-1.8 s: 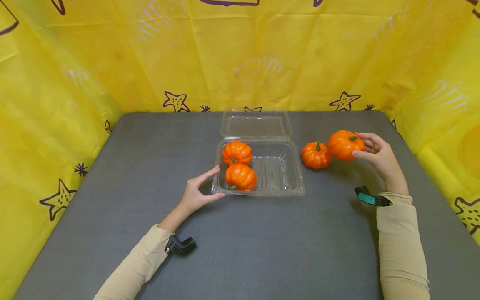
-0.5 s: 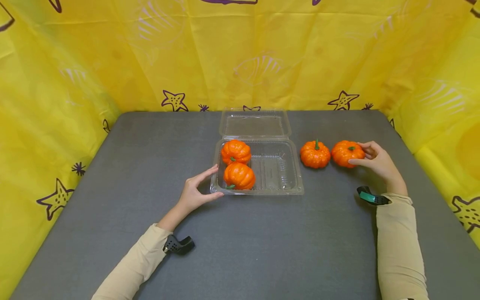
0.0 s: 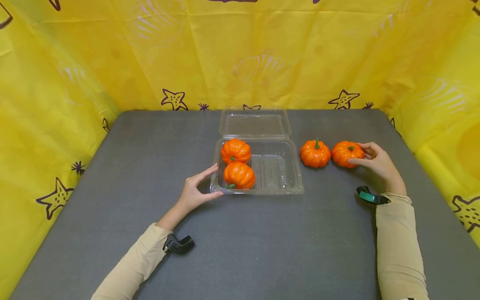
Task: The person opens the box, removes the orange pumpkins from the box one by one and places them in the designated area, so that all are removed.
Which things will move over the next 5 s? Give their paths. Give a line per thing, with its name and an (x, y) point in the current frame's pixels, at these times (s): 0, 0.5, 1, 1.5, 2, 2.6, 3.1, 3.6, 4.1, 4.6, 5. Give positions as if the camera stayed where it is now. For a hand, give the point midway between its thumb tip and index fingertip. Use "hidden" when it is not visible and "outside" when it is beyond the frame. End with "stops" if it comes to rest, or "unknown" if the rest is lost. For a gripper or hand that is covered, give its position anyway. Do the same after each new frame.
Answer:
right hand: (354, 154) (355, 156) (355, 155) (352, 155) (354, 152) (356, 144) (352, 135) (343, 134) (326, 141) (312, 150) (295, 155)

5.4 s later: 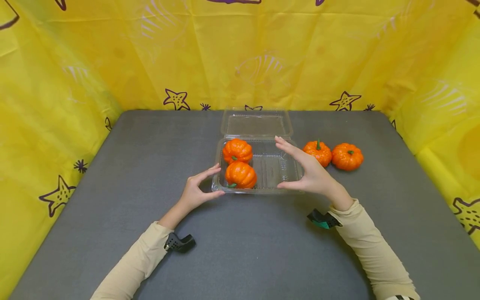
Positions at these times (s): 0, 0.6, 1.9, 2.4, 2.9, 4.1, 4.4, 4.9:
right hand: (275, 167) (254, 174) (238, 179) (237, 180) (241, 178) (242, 176) (242, 174) (243, 172)

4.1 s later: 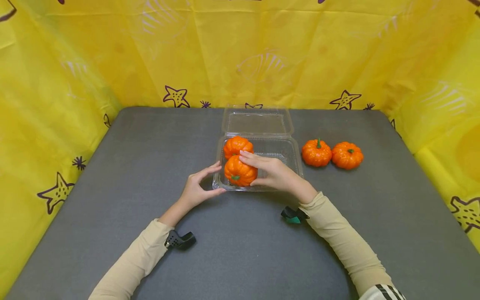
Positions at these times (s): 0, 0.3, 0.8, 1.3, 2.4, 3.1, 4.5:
small orange pumpkin: (241, 171) (241, 168) (241, 168) (242, 169) (246, 169) (255, 165) (293, 166)
right hand: (243, 174) (243, 172) (244, 170) (246, 167) (250, 166) (262, 166) (301, 167)

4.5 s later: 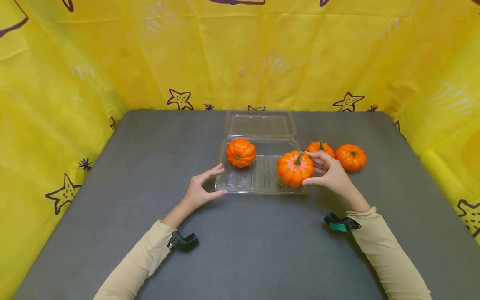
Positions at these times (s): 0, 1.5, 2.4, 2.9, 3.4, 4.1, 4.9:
small orange pumpkin: (295, 168) (318, 167) (324, 171) (326, 174) (326, 178) stops
right hand: (303, 169) (328, 169) (333, 172) (335, 173) (336, 176) stops

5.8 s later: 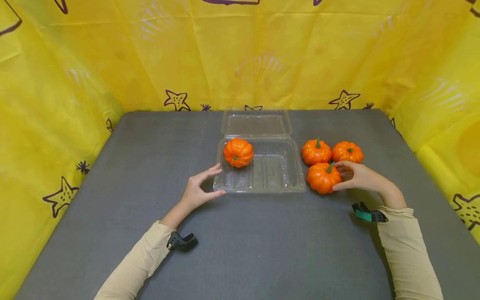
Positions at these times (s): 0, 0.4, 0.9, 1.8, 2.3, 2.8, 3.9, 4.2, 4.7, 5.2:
right hand: (334, 176) (336, 169) (332, 157) (302, 143) (269, 134) (251, 127) (240, 142) (238, 145) (237, 151) (238, 155)

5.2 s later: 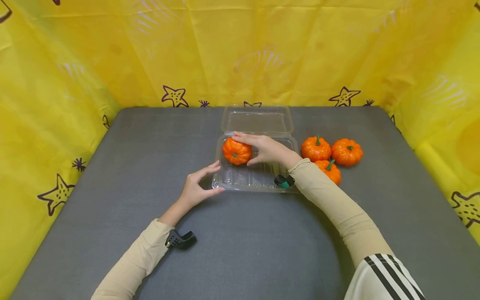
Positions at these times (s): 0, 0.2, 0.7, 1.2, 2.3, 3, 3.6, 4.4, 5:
small orange pumpkin: (237, 151) (237, 150) (237, 150) (237, 150) (245, 137) (249, 138) (261, 136) (280, 143) (305, 147)
right hand: (237, 152) (236, 151) (238, 149) (237, 150) (247, 133) (251, 134) (265, 134) (285, 140) (311, 145)

